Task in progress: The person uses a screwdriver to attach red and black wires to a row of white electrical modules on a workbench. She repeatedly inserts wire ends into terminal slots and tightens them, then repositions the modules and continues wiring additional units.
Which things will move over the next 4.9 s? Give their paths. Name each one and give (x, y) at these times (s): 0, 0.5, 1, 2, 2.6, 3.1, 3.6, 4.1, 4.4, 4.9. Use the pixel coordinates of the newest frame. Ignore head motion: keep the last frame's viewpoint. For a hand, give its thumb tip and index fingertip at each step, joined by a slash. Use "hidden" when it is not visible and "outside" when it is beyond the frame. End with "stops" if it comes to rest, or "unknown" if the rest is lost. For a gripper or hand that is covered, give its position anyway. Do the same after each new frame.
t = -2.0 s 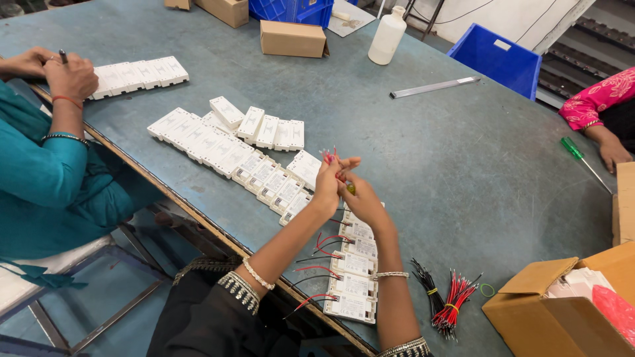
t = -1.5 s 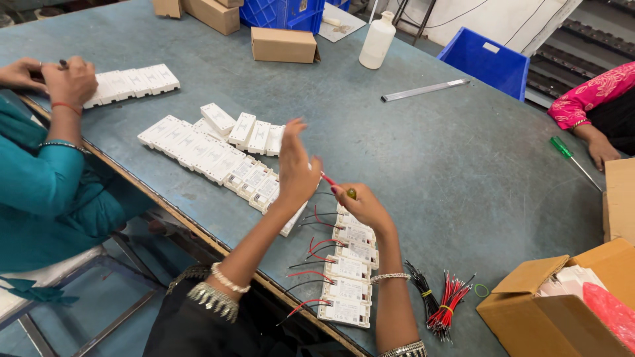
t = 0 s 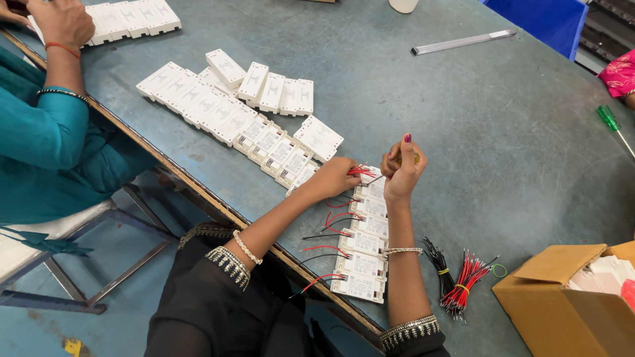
small bunch of loose red wires: (359, 172) (365, 176) (361, 176) (371, 176) (351, 156) (371, 139) (365, 153) (364, 153) (367, 155) (369, 155)
left hand: (360, 181)/(351, 175) (362, 183)/(353, 180) (363, 184)/(354, 181) (361, 183)/(358, 177) (352, 163)/(345, 166) (369, 146)/(363, 144) (365, 166)/(352, 162) stops
right hand: (410, 137)/(397, 158) (406, 138)/(398, 161) (411, 140)/(402, 162) (398, 138)/(396, 161) (449, 147)/(420, 167) (420, 151)/(412, 174) (415, 150)/(410, 173) (418, 147)/(413, 170) stops

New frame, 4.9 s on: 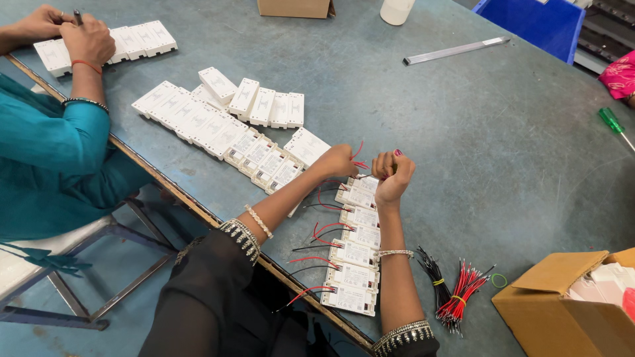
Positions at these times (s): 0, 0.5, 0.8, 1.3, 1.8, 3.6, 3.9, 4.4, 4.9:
yellow-handled screwdriver: (391, 169) (390, 168) (390, 171) (388, 171) (385, 170) hidden hidden (354, 166) (357, 150)
small bunch of loose red wires: (357, 163) (358, 165) (354, 165) (349, 165) (351, 164) hidden hidden (419, 296) (419, 296)
left hand: (354, 174)/(344, 167) (357, 176)/(346, 171) (353, 178)/(343, 171) (354, 177)/(345, 175) (355, 176)/(350, 174) (368, 277)/(376, 278) (360, 278)/(367, 282) (346, 186)/(348, 187) (347, 168)/(342, 166)

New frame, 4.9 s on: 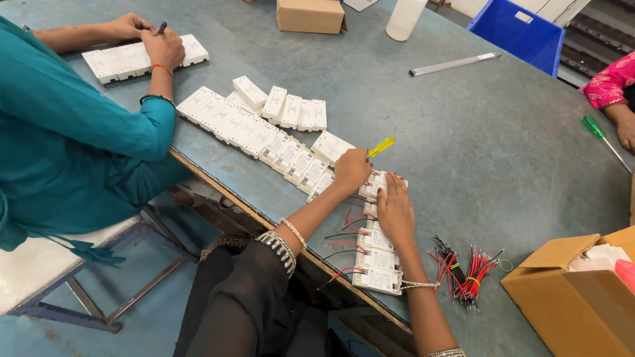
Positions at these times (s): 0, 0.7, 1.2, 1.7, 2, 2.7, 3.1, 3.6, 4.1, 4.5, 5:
yellow-handled screwdriver: (380, 148) (284, 164) (291, 164) (290, 171) (286, 172) (281, 183) (283, 190) (282, 170) (271, 168) (282, 170) (281, 168)
row of wired white modules: (380, 234) (379, 234) (388, 221) (430, 173) (434, 161) (456, 138) (535, 107) (546, 132) stops
pair of white modules: (332, 148) (332, 148) (332, 148) (332, 148) (332, 148) (332, 148) (332, 148) (336, 152) (337, 154) (334, 161) (372, 180)
left hand: (372, 164)/(365, 163) (296, 171)/(299, 173) (298, 176)/(303, 177) (299, 180)/(303, 181) (297, 181)/(302, 181) (293, 193)/(298, 193) (296, 198)/(300, 197) (294, 176)/(304, 179) (283, 177)/(292, 184) stops
right hand: (381, 193)/(388, 176) (367, 257)/(370, 209) (361, 273)/(363, 227) (384, 200)/(403, 172) (391, 193)/(406, 163) (418, 168)/(420, 142) (478, 125)/(496, 104) (333, 169)/(335, 141) (316, 163)/(315, 142) (327, 171)/(336, 153) (391, 172)/(361, 165)

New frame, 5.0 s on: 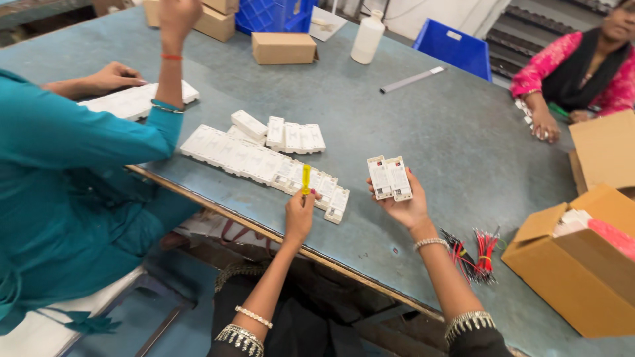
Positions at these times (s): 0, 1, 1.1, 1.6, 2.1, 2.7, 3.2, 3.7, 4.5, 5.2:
yellow-handled screwdriver: (306, 181) (305, 180) (306, 180) (285, 178) (289, 178) (291, 177) (288, 178) stops
pair of white modules: (390, 178) (387, 217) (383, 220) (376, 225) (364, 228) (369, 228) (369, 245) stops
group of four white modules: (322, 193) (322, 193) (322, 193) (322, 193) (322, 193) (322, 193) (322, 193) (319, 194) (365, 176) (371, 196)
left hand: (312, 192)/(317, 198) (312, 192)/(316, 195) (312, 191)/(317, 194) (296, 185)/(303, 189) (297, 186)/(302, 188) (297, 184)/(302, 188) (296, 186)/(302, 190) (298, 187)/(303, 188) (298, 187)/(304, 192) (295, 189)/(302, 193)
right hand: (406, 168)/(378, 167) (383, 229)/(405, 207) (379, 233)/(401, 208) (375, 241)/(386, 221) (365, 228)/(370, 212) (382, 216)/(383, 205) (373, 221)/(368, 204) (308, 201)/(299, 183) (348, 177)/(348, 161) (364, 178)/(370, 170)

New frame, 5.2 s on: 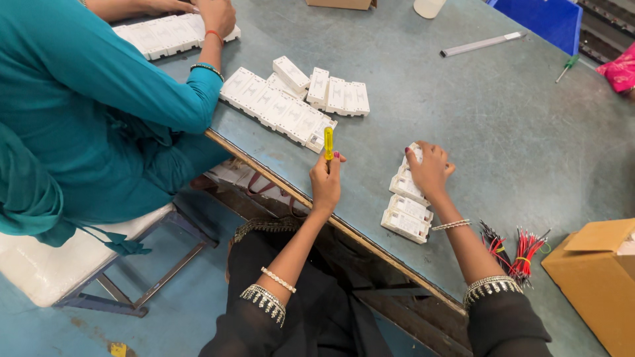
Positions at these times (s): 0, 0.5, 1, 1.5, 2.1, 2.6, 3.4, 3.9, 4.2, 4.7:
yellow-handled screwdriver: (328, 146) (312, 150) (317, 150) (322, 152) (321, 152) (322, 151) (325, 149) stops
group of four white modules: (415, 174) (425, 184) stops
single white module: (321, 134) (321, 134) (336, 151) (433, 148) (439, 152) stops
single white module: (308, 126) (308, 126) (308, 126) (308, 126) (323, 140) (398, 127) (438, 148) (443, 139) stops
pair of white modules: (326, 90) (326, 90) (326, 90) (326, 90) (326, 90) (326, 90) (326, 90) (334, 95) (358, 104) (391, 160)
right hand: (409, 152)/(417, 145) (365, 151)/(356, 129) (353, 153)/(341, 138) (438, 156)/(439, 141) (335, 143)/(329, 125) (392, 138)/(407, 131) (426, 138)/(433, 138) (339, 101)/(317, 87) (356, 126)/(352, 87) (406, 170)/(384, 136)

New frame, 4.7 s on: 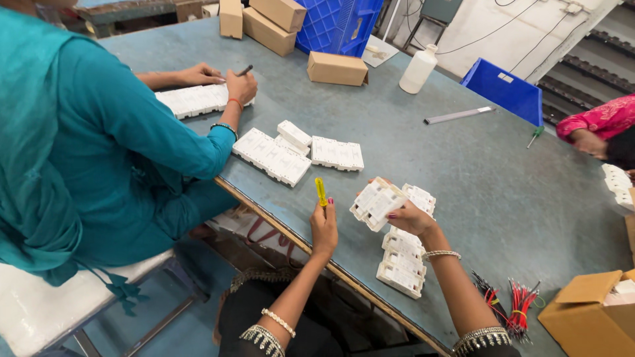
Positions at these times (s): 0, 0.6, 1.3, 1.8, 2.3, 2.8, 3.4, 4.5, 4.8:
yellow-handled screwdriver: (321, 193) (329, 190) (314, 190) (316, 187) (341, 205) (547, 296) (505, 275) (497, 291) (501, 294)
small bunch of loose red wires: (490, 298) (490, 298) (490, 298) (490, 298) (490, 298) (489, 282) (478, 279) hidden hidden
pair of white modules: (377, 203) (359, 211) (351, 220) (391, 299) (402, 281) stops
bundle of black wires: (492, 300) (492, 300) (492, 300) (492, 300) (492, 300) (492, 300) (495, 276) (480, 293) (484, 294)
left hand: (331, 200)/(334, 213) (335, 202)/(340, 206) (326, 199)/(332, 203) (328, 197)/(333, 203) (354, 219)/(358, 225) (505, 318)/(503, 297) (497, 319)/(489, 292) (477, 281)/(476, 278) (476, 280)/(476, 280)
right hand: (390, 213)/(371, 183) (368, 196)/(348, 207) (349, 238)/(359, 205) (392, 317)/(394, 276) (418, 292)/(433, 257) (528, 293)/(526, 289) (494, 278)/(501, 283) (483, 290)/(481, 295) (485, 288)/(481, 290)

